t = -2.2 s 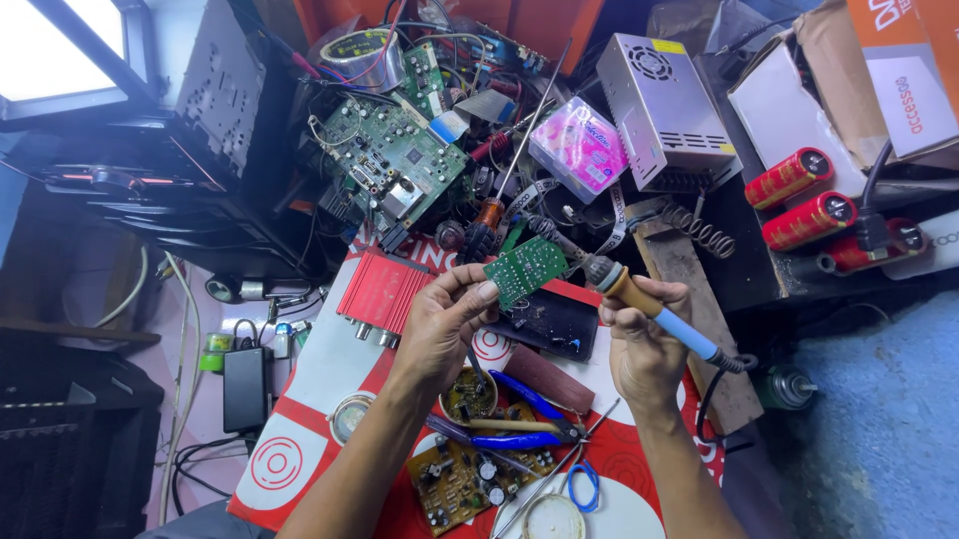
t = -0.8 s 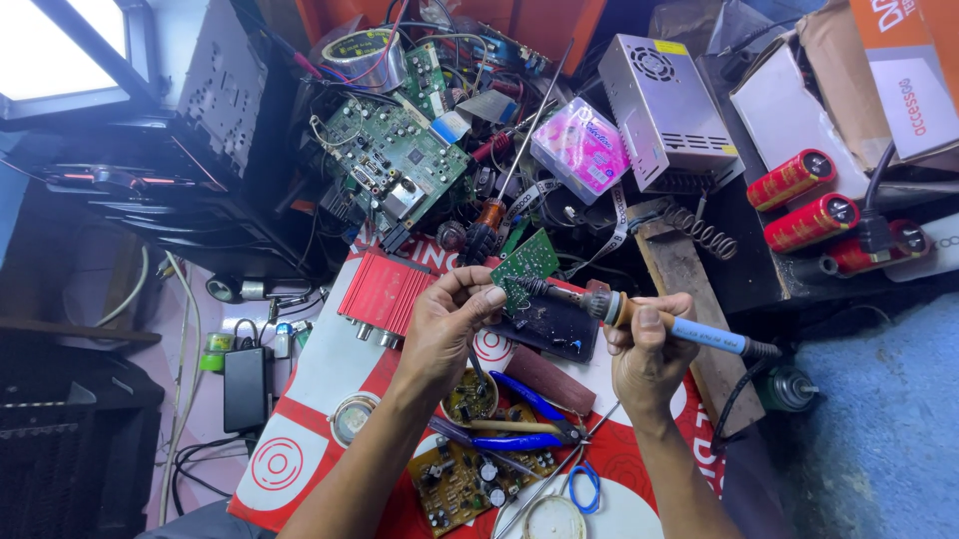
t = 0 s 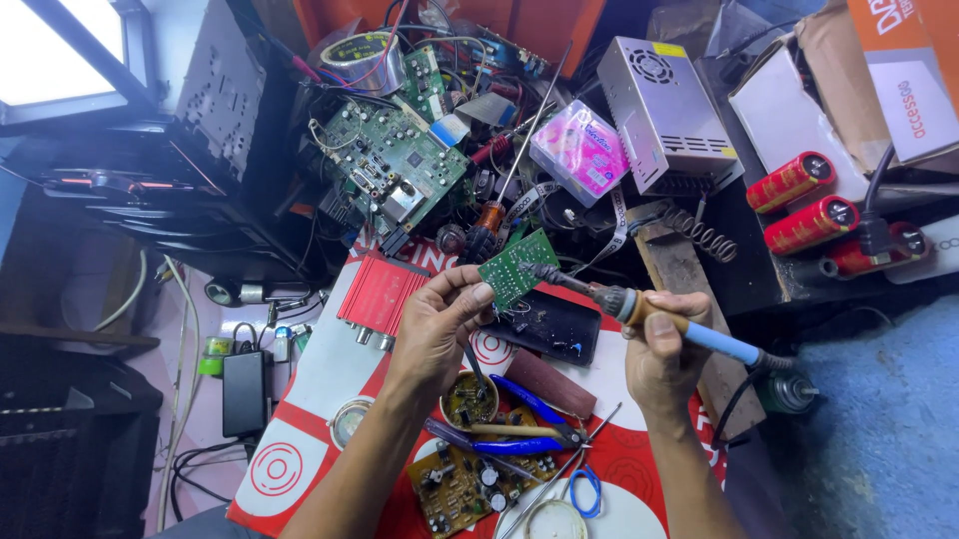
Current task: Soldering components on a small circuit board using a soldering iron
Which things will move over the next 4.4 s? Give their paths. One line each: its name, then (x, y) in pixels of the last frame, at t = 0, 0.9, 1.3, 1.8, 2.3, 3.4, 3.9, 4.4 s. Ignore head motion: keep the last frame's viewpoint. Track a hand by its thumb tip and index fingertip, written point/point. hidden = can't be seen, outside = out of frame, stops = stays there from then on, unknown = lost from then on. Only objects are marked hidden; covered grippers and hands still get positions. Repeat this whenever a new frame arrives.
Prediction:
small green circuit board: (518, 268) (539, 248) (550, 239) (563, 245) (586, 218) (577, 210) stops
blue-handled soldering iron: (647, 313) (644, 309) (671, 294) (688, 281) (737, 273) (728, 264) (722, 262) (716, 265)
left hand: (490, 286)/(486, 273) (508, 264)/(508, 254) (517, 253)/(516, 243) (530, 254)/(530, 246) (550, 233)/(551, 228) (537, 226)/(541, 220) stops
right hand: (662, 312)/(661, 305) (642, 309)/(649, 293) (677, 296)/(680, 281) (706, 275)/(688, 262) (775, 256)/(743, 266) (760, 234)/(714, 246) (750, 235)/(706, 245) (747, 244)/(710, 249)

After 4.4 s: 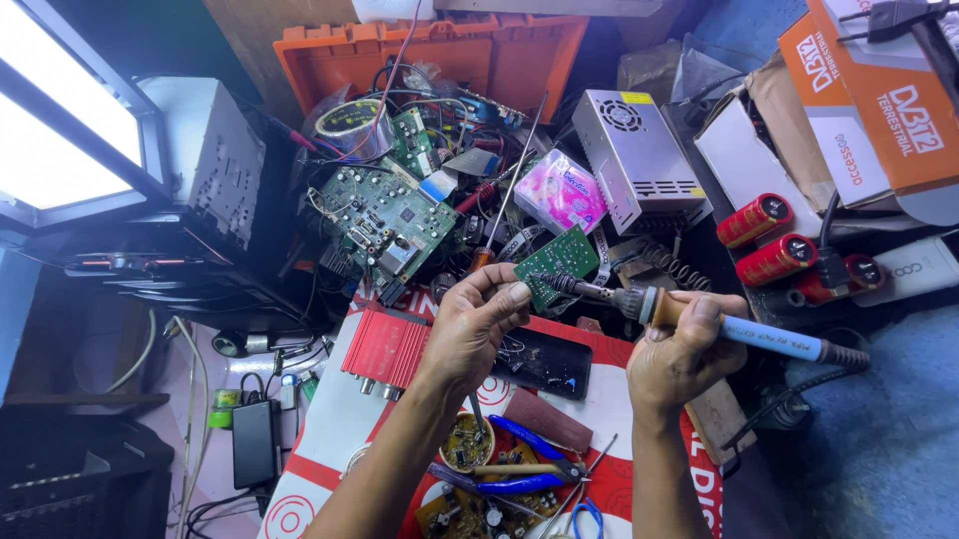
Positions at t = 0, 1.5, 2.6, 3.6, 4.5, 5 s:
small green circuit board: (556, 266) (529, 363) (537, 365) stops
blue-handled soldering iron: (682, 313) (600, 351) (612, 334) (607, 330) (596, 333) (583, 332)
left hand: (525, 287)/(524, 273) (496, 359)/(492, 350) (443, 395)/(442, 390) (493, 321)/(492, 321) stops
right hand: (706, 294)/(676, 297) (585, 343)/(596, 326) (596, 332)/(607, 309) (596, 327)/(601, 309) (575, 330)/(576, 321) (539, 347)/(566, 331)

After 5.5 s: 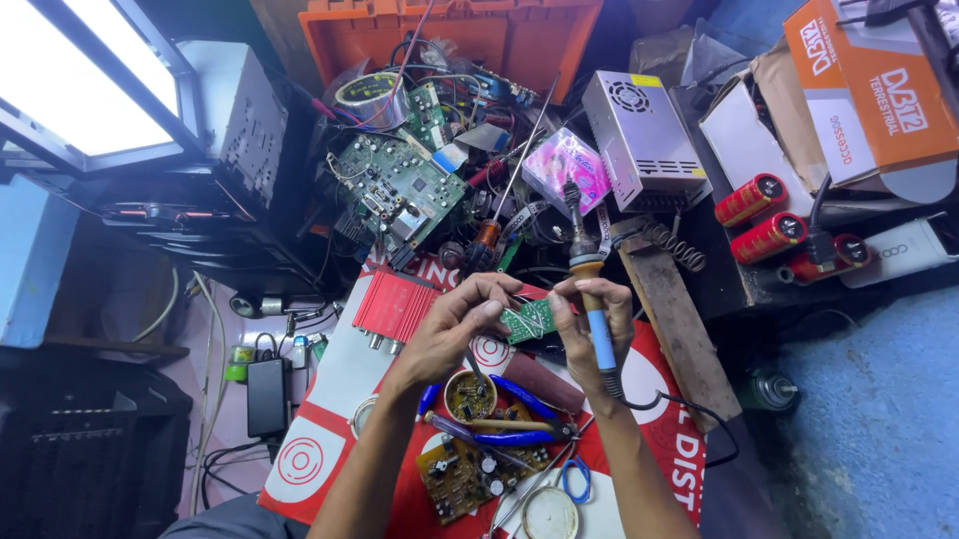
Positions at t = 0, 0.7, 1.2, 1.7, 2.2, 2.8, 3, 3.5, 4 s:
blue-handled soldering iron: (590, 290) (581, 296) (612, 297) (619, 296) (618, 300) (613, 301) stops
metal tweezers: (472, 359) (472, 359) (458, 333) (446, 310) (443, 319) stops
left hand: (499, 300)/(507, 308) (529, 303)/(521, 307) (516, 294)/(512, 294) (506, 316)/(508, 312) (499, 327)/(497, 330) (495, 328)/(491, 329) (495, 327)/(491, 329) (494, 323)/(492, 322) (487, 333)/(493, 323)
right hand: (554, 296)/(580, 287) (545, 302)/(568, 296) (607, 290)/(613, 282) (642, 280)/(617, 291) (641, 286)/(612, 298) (631, 280)/(609, 297) (631, 281)/(607, 298) (623, 284)/(605, 301) (621, 286)/(602, 303)

